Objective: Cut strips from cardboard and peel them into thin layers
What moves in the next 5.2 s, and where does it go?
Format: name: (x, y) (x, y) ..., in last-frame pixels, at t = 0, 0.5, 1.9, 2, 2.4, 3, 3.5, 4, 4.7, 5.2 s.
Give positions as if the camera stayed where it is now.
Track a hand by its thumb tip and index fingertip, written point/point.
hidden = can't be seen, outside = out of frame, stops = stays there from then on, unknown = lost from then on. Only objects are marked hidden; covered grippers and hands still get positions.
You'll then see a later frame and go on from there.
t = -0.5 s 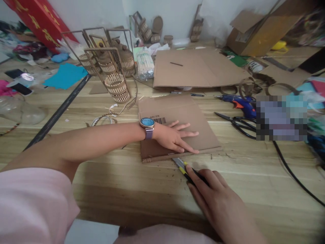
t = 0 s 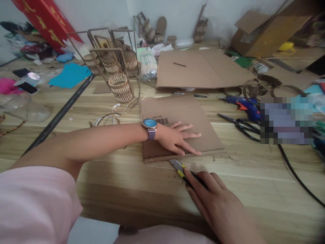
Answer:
yellow and black utility knife: (187, 176) (183, 175) (171, 183) (175, 188) (199, 200) stops
cardboard sheet with barcode: (181, 125) (180, 125) (179, 124) (178, 125) (178, 128) (183, 128) (201, 100) (231, 55) (203, 106) (203, 106)
narrow cardboard strip: (183, 156) (183, 156) (183, 156) (183, 156) (183, 160) (154, 137) (126, 146) (151, 143) (168, 131) (178, 123)
left hand: (184, 156)/(199, 155) (184, 156)/(199, 154) (184, 157)/(199, 153) (185, 162)/(195, 153) (166, 164)/(165, 166) (143, 156)/(138, 164) (129, 143)/(128, 146) (148, 139)/(150, 143) (171, 126)/(172, 129) (198, 160)/(194, 149)
right hand: (190, 186)/(183, 167) (188, 185)/(180, 168) (180, 189)/(168, 176) (183, 193)/(170, 182) (232, 180)/(218, 167) (215, 139)/(211, 133) unknown

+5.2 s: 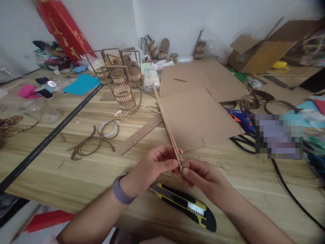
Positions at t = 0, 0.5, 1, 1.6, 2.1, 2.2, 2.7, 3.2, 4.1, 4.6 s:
narrow cardboard strip: (169, 130) (170, 133) (170, 137) (170, 139) (171, 142) stops
left hand: (183, 163)/(183, 154) (179, 166)/(183, 151) (178, 168)/(177, 147) (175, 163)/(173, 144) (179, 162)/(173, 143) (179, 162)/(172, 143) (177, 166)/(171, 145) (178, 167)/(174, 146) (179, 167)/(174, 147) (180, 167)/(174, 150)
right hand: (180, 167)/(183, 181) (179, 166)/(186, 181) (180, 166)/(183, 179) (183, 164)/(181, 163) (184, 167)/(178, 165) (183, 166)/(178, 166) (182, 167)/(180, 173) (184, 165)/(182, 171) stops

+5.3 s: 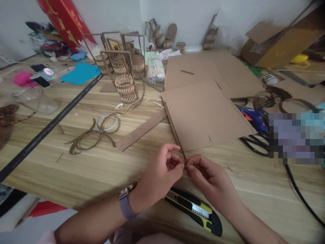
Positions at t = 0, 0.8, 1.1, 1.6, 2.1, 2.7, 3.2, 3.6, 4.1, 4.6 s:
narrow cardboard strip: (177, 140) (178, 139) (185, 134) (187, 140) (195, 142) (196, 142) (191, 139) (192, 139) (191, 139) (193, 143)
left hand: (182, 166)/(180, 151) (181, 172)/(185, 166) (187, 185)/(193, 186) (185, 171)/(184, 158) (188, 173)/(188, 177) (187, 170)/(190, 162) (182, 167)/(188, 170) (180, 167)/(183, 172) (184, 165)/(188, 167) (181, 167)/(184, 172)
right hand: (189, 166)/(187, 171) (194, 168)/(191, 174) (201, 181)/(197, 186) (203, 171)/(199, 175) (205, 173)/(201, 179) (206, 174)/(201, 179) (195, 172)/(190, 175) (201, 162)/(199, 169) (197, 165)/(194, 170) (197, 156)/(195, 165)

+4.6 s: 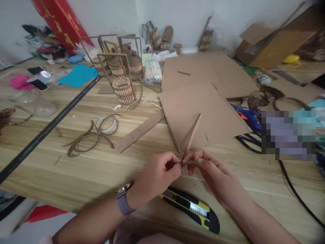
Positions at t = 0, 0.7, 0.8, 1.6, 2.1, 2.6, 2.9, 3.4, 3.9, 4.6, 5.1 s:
narrow cardboard strip: (190, 142) (186, 143) (184, 143) (177, 141) (177, 148) (177, 145) (180, 141) (176, 145) (176, 146) (178, 144) (180, 143)
right hand: (194, 155)/(192, 164) (198, 161)/(198, 165) (199, 158)/(199, 164) (181, 175)/(184, 164) (189, 164)/(188, 167) (187, 165)/(185, 166) (184, 165)/(183, 168) (189, 166)/(188, 170) (190, 165)/(189, 166) (197, 166)/(196, 166) (188, 171)/(187, 172)

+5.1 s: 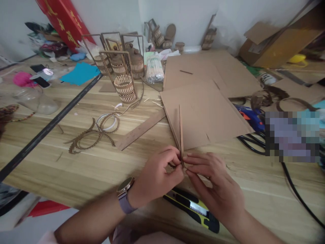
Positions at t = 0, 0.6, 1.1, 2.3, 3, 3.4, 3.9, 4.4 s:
narrow cardboard strip: (181, 142) (180, 143) (178, 141) (186, 147) (186, 147) (182, 144) (181, 143) (186, 141)
left hand: (180, 166)/(177, 171) (184, 162)/(181, 162) (174, 163)/(174, 168) (184, 161)/(179, 166) (182, 165)/(180, 168) (184, 161)/(185, 163) (184, 164)/(183, 162) (180, 161)/(182, 161)
right hand: (189, 170)/(188, 171) (193, 166)/(192, 167) (186, 171)/(183, 175) (191, 167)/(191, 166) (196, 162)/(194, 165) (193, 168)/(192, 170) stops

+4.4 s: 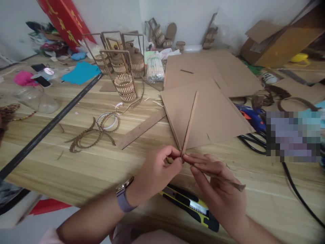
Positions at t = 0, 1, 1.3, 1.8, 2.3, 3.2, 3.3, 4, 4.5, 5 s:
narrow cardboard strip: (186, 140) (183, 141) (184, 141) (188, 142) (187, 142) (194, 148) (191, 146) (191, 148) (187, 145) (188, 148)
left hand: (180, 160)/(182, 161) (177, 157)/(182, 162) (174, 158)/(179, 162) (179, 157)/(184, 158) (179, 158)/(185, 160) (179, 160)/(190, 155) (178, 160)/(187, 153) (178, 160)/(185, 152) (184, 155)/(187, 149) (180, 158)/(187, 152)
right hand: (193, 167)/(193, 169) (193, 166)/(190, 164) (192, 167)/(189, 168) (195, 167)/(193, 166) (199, 165)/(198, 164) (189, 168)/(186, 166) (192, 168)/(186, 169) (191, 166)/(187, 166) (192, 166)/(188, 162) (195, 166)/(191, 165)

